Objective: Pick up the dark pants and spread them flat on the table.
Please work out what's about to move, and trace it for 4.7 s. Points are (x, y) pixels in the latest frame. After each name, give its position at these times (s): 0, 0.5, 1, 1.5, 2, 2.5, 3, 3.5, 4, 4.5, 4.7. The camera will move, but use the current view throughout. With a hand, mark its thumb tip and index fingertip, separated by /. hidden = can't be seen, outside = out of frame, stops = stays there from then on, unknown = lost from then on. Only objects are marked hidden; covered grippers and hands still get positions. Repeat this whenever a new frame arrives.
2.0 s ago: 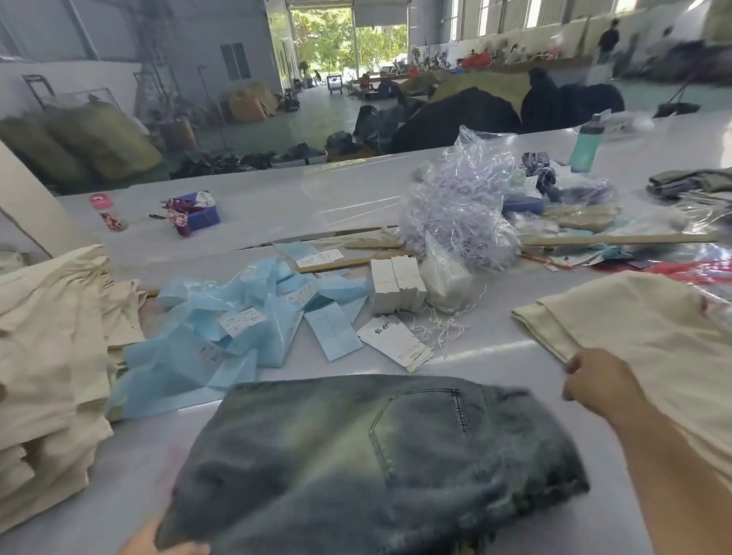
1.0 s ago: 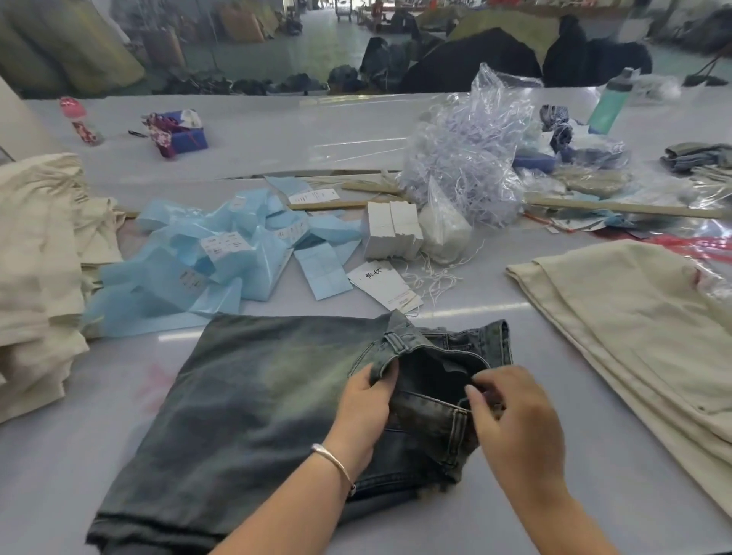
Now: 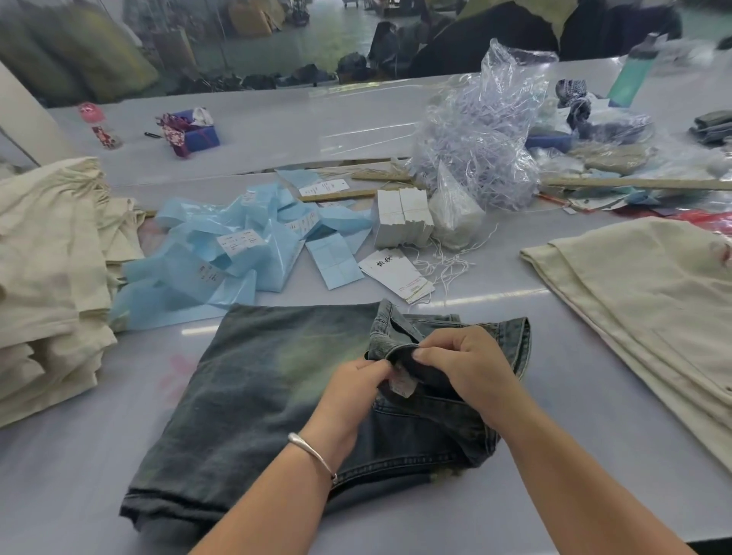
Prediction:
dark denim pants: (315, 406) (313, 409) (372, 387) stops
small white size sticker: hidden hidden hidden hidden (308, 223) (319, 244) (306, 252) (307, 254) (327, 207) (350, 262) (355, 289)
blue sticker backing strip: (297, 231) (297, 231) (297, 231) (297, 231) (297, 231) (301, 239) (294, 242) (299, 245) (315, 251) (285, 233) (285, 233)
left hand: (398, 370)/(411, 374) (406, 377)/(418, 381) (319, 349)/(337, 364) (272, 288)/(281, 292) (288, 250)/(293, 248) (299, 236)/(298, 234) (287, 239)/(288, 225) (286, 243)/(285, 220) (285, 234)/(285, 223) (349, 255)/(344, 256) (351, 282)/(343, 281)
right hand: (413, 351)/(412, 365) (424, 341)/(418, 351) (439, 271)/(421, 269) (316, 260)/(328, 241) (325, 221)/(316, 195) (323, 248)/(320, 229) (293, 237)/(284, 220) (293, 239)/(287, 235) (336, 199)/(325, 189) (356, 246)/(349, 243) (397, 264)/(396, 249)

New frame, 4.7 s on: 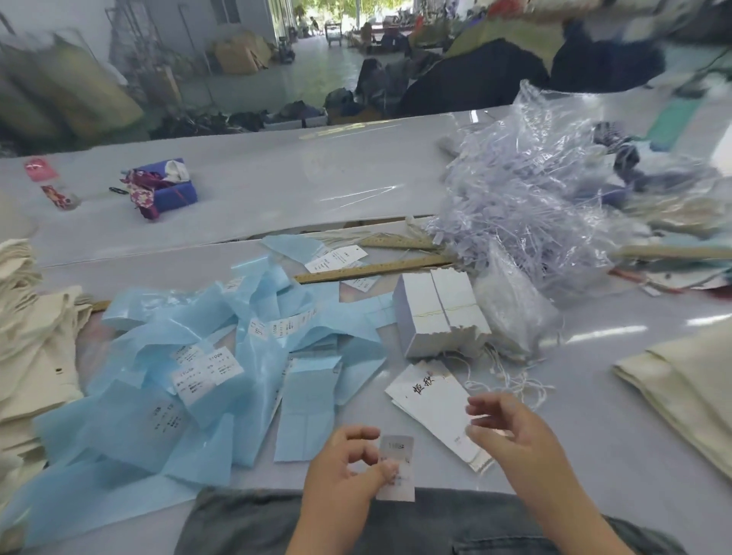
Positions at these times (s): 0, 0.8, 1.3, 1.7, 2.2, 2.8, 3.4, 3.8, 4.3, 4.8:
white hang tag: (440, 406) (428, 397) (419, 399) (460, 377) (485, 382) outside outside outside outside outside
small white size sticker: (396, 467) (389, 443) (382, 434) (351, 418) (318, 409) (367, 512) outside outside outside outside
left hand: (394, 468)/(384, 481) (395, 463)/(390, 457) (393, 461)/(385, 451) (375, 488)/(357, 439) (368, 494)/(328, 428) outside outside outside outside outside
right hand: (465, 433)/(463, 409) (428, 417)/(450, 377) (441, 394)/(437, 390) (470, 361)/(478, 365) (494, 367)/(494, 367) outside outside outside outside outside

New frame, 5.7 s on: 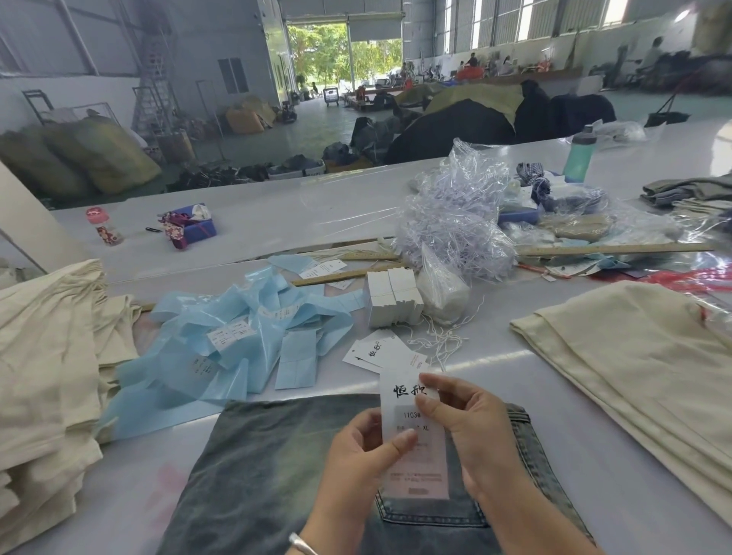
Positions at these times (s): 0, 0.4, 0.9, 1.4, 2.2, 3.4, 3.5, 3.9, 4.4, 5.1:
white hang tag: (413, 435) (378, 390) (376, 382) (377, 400) (451, 485) (534, 465) (552, 488) (633, 438) (649, 416) (579, 415)
small white size sticker: (413, 429) (381, 396) (380, 389) (380, 407) (441, 474) hidden hidden hidden hidden hidden
white tag string: hidden hidden (441, 360) (429, 349) (429, 404) (515, 399) (524, 411) (656, 376) (522, 464) (534, 463)
left hand: (418, 441)/(410, 410) (387, 383)/(385, 382) (383, 375)/(353, 341) (381, 396)/(368, 375) (422, 416)/(429, 403) (507, 395)/(516, 383) (518, 395)/(526, 384) (493, 441)/(499, 441) (441, 414)/(440, 398) (427, 387)/(437, 368)
right hand: (415, 402)/(420, 380) (471, 373)/(459, 365) (445, 377)/(439, 377) (436, 342)/(437, 338) (433, 402)/(433, 404) (513, 403)/(510, 383) (523, 407)/(524, 403) (663, 371)/(663, 371) (516, 464)/(523, 468) (523, 466)/(526, 468)

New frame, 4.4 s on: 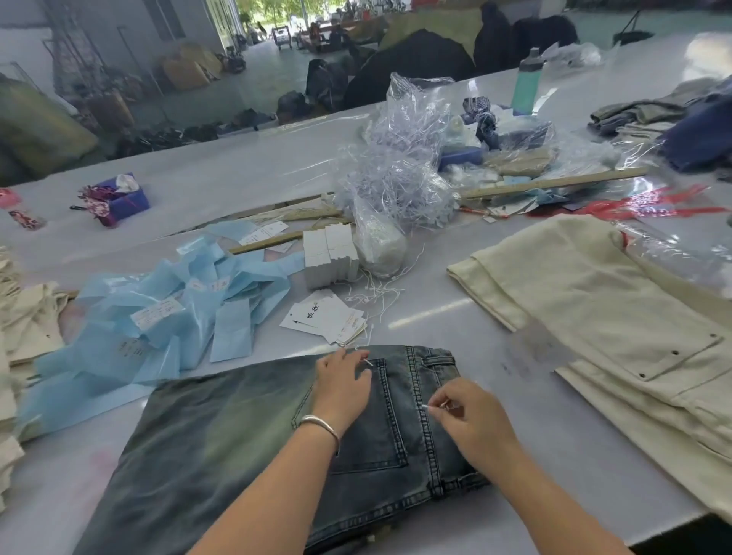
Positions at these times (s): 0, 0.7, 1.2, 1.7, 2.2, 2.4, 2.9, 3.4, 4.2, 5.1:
dark denim pants: (269, 446) (269, 446) (269, 446) (268, 456) (266, 465) (270, 462) (274, 462) stops
white hang tag: (535, 349) (481, 355) (527, 381) (527, 381) (527, 381) (527, 381) (527, 381) (522, 394) (565, 440) (525, 451)
white tag string: (432, 406) (449, 403) (487, 412) (493, 454) (463, 437) (457, 450) (466, 451) (470, 438) (477, 447) (491, 419)
left hand: (365, 368)/(367, 352) (353, 343)/(364, 324) (483, 456)/(477, 445) (478, 452)/(474, 453) (461, 442)/(457, 443) (446, 447)/(453, 440) (450, 439)/(457, 444) (452, 406)/(450, 401) (470, 412)/(475, 419) (489, 407)/(490, 415)
right hand: (428, 407)/(432, 410) (440, 407)/(440, 408) (478, 413)/(482, 415) (490, 457)/(494, 460) (470, 448)/(478, 454) (462, 458)/(466, 457) (485, 458)/(477, 459) (517, 409)/(491, 407) (520, 457)/(507, 456) (491, 411)/(494, 414)

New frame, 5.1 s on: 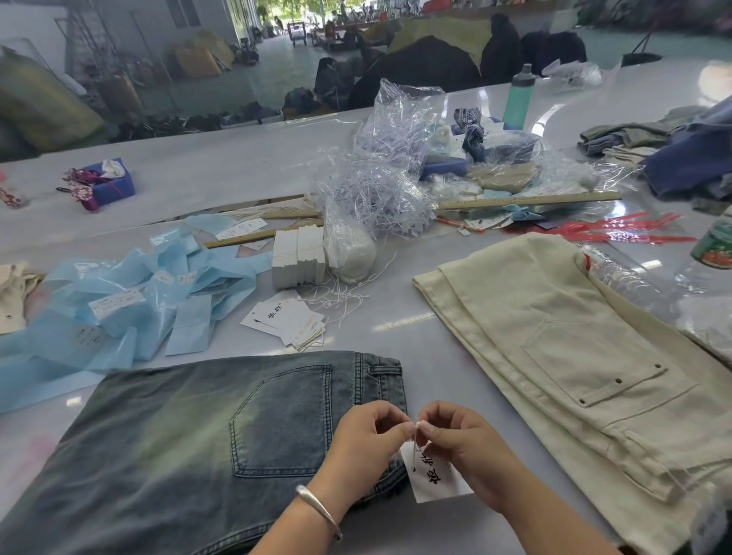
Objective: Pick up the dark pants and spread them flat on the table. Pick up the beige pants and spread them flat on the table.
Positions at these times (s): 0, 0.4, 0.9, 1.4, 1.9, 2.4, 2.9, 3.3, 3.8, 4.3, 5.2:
dark denim pants: (217, 458) (217, 458) (217, 458) (217, 458) (217, 458) (192, 484) (220, 476) (554, 301) (607, 291) (370, 424) (370, 424)
white hang tag: (435, 470) (430, 468) (437, 470) (444, 473) (457, 470) (530, 525) outside outside hidden hidden hidden
left hand: (415, 422)/(413, 431) (413, 417)/(413, 427) (418, 420)/(416, 428) (414, 421)/(403, 430) (233, 414)/(225, 426) (100, 479)/(67, 483) (219, 433)/(218, 420) (449, 180)/(446, 197) (509, 302)/(509, 300) (376, 310)/(382, 306) outside
right hand: (416, 427)/(417, 430) (415, 422)/(416, 427) (420, 425)/(421, 428) (416, 424)/(416, 429) (315, 403)/(319, 393) (265, 408)/(319, 380) (355, 413)/(379, 386) outside (631, 345)/(638, 323) (437, 299)/(438, 302) outside

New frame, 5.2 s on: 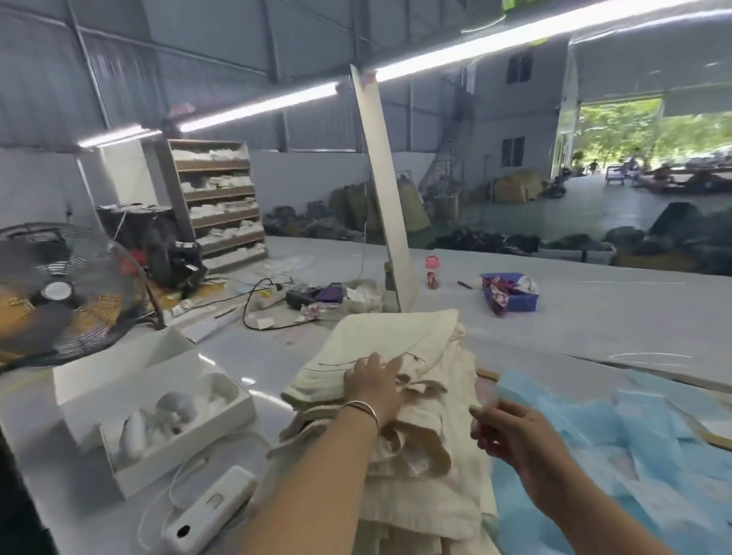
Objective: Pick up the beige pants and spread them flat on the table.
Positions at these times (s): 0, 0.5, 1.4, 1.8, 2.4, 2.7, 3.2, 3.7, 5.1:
beige pants: (383, 349) (402, 347) (444, 420) (582, 489) hidden hidden hidden hidden outside
left hand: (411, 391)/(398, 359) (435, 320)/(440, 308) (350, 384)/(365, 375) unknown
right hand: (468, 415)/(479, 426) (457, 301)/(412, 337) (541, 430)/(498, 389) outside unknown

